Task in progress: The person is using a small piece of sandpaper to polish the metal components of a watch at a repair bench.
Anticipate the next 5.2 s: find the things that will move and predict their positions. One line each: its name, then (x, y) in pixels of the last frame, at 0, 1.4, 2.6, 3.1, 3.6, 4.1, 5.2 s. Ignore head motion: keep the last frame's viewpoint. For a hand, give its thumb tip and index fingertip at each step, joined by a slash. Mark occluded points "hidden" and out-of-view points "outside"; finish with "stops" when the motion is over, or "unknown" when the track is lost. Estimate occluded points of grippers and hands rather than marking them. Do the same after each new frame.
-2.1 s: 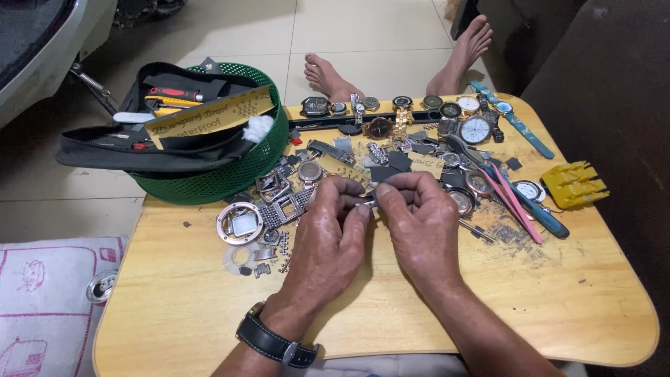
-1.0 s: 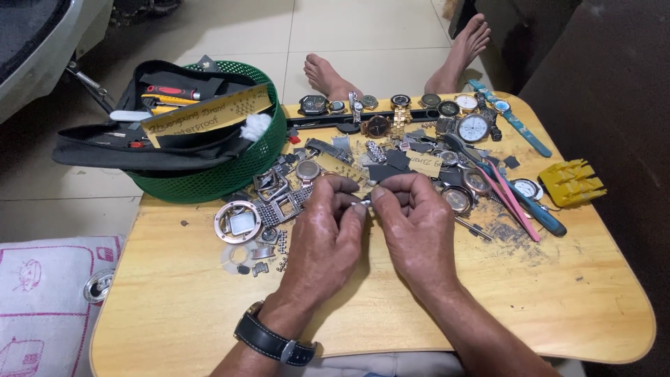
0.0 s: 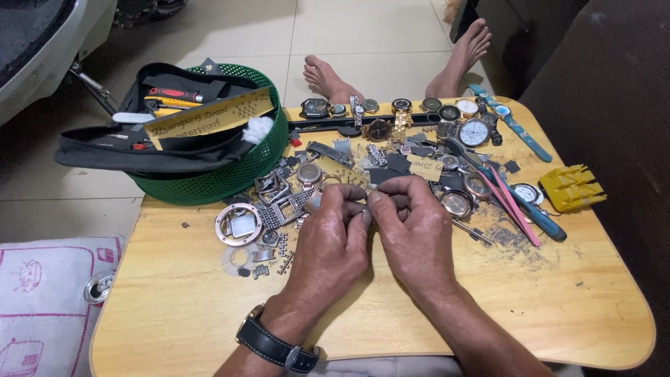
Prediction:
small silver watch case: (364, 207) (378, 211) stops
small dark sandpaper piece: (368, 196) (381, 200) stops
left hand: (362, 217)/(363, 196) (377, 225)/(378, 229) (372, 213)/(382, 219) (372, 214)/(381, 217) (371, 214)/(382, 219) (366, 213)/(378, 217) (371, 215)/(381, 227)

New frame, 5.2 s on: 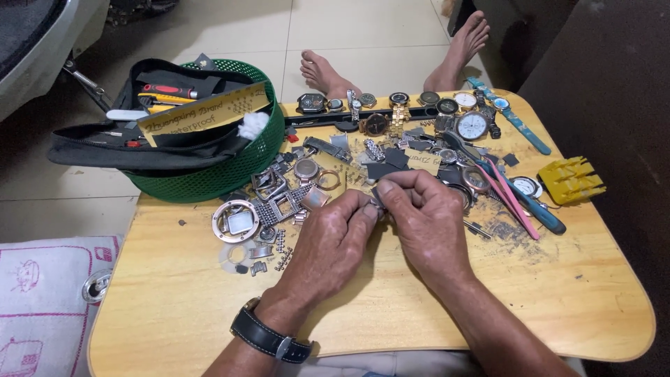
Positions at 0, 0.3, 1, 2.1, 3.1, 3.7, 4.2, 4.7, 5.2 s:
left hand: (368, 209)/(379, 221) (368, 209)/(380, 222) (362, 207)/(378, 218) (364, 208)/(376, 214) (370, 213)/(379, 220) (374, 213)/(383, 219) (374, 214)/(383, 221) (380, 223)/(384, 226) (376, 221)/(381, 221)
right hand: (384, 186)/(381, 182) (384, 185)/(379, 183) (362, 194)/(374, 193) (392, 193)/(394, 178) (391, 190)/(393, 183) (393, 190)/(392, 184) (392, 190)/(391, 184) (387, 199)/(389, 190) (383, 202)/(387, 191)

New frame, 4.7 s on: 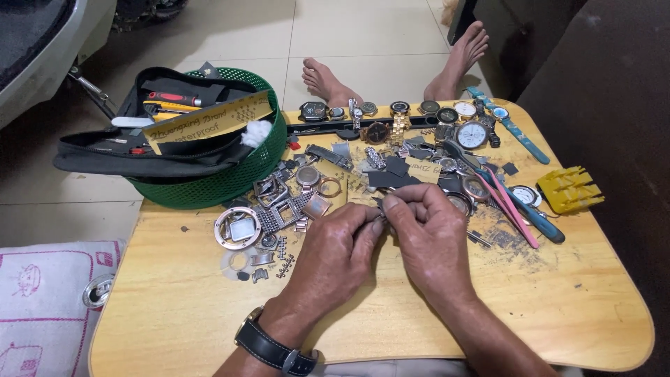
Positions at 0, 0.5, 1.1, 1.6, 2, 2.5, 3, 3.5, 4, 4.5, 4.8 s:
right hand: (389, 207)/(391, 198) (385, 210)/(388, 199) (386, 209)/(389, 200) (386, 208)/(387, 198) (386, 212)/(386, 203) (392, 203)/(393, 196) (392, 201)/(395, 194) (399, 199)/(403, 191) (386, 207)/(387, 199) (388, 202)/(391, 197) (392, 200)/(396, 192)

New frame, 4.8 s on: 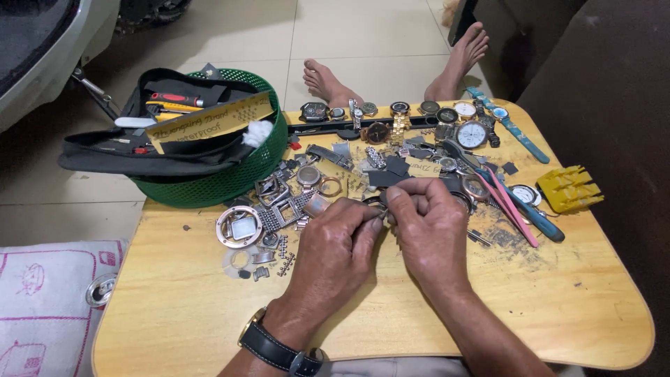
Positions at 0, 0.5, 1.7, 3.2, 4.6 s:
left hand: (378, 228)/(380, 223) (373, 218)/(379, 221) (366, 209)/(380, 216) (379, 223)/(381, 218) (362, 209)/(369, 206)

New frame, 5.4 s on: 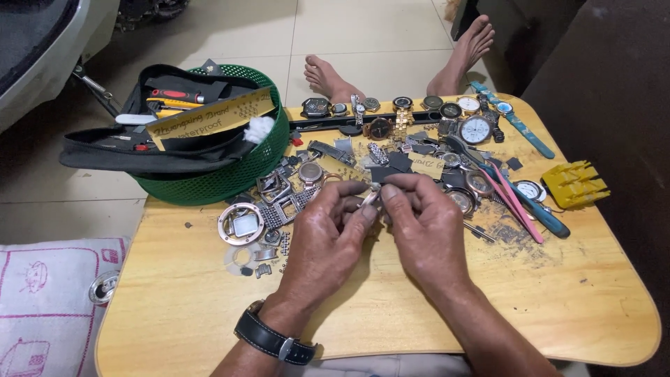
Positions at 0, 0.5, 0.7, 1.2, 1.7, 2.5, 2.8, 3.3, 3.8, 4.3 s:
left hand: (367, 211)/(365, 188) (373, 215)/(379, 212) (373, 217)/(381, 215) (377, 215)/(388, 209) (371, 210)/(384, 208) (368, 210)/(384, 208) (361, 205)/(377, 201) (359, 205)/(375, 206) (359, 205)/(376, 204) (362, 206)/(378, 211)

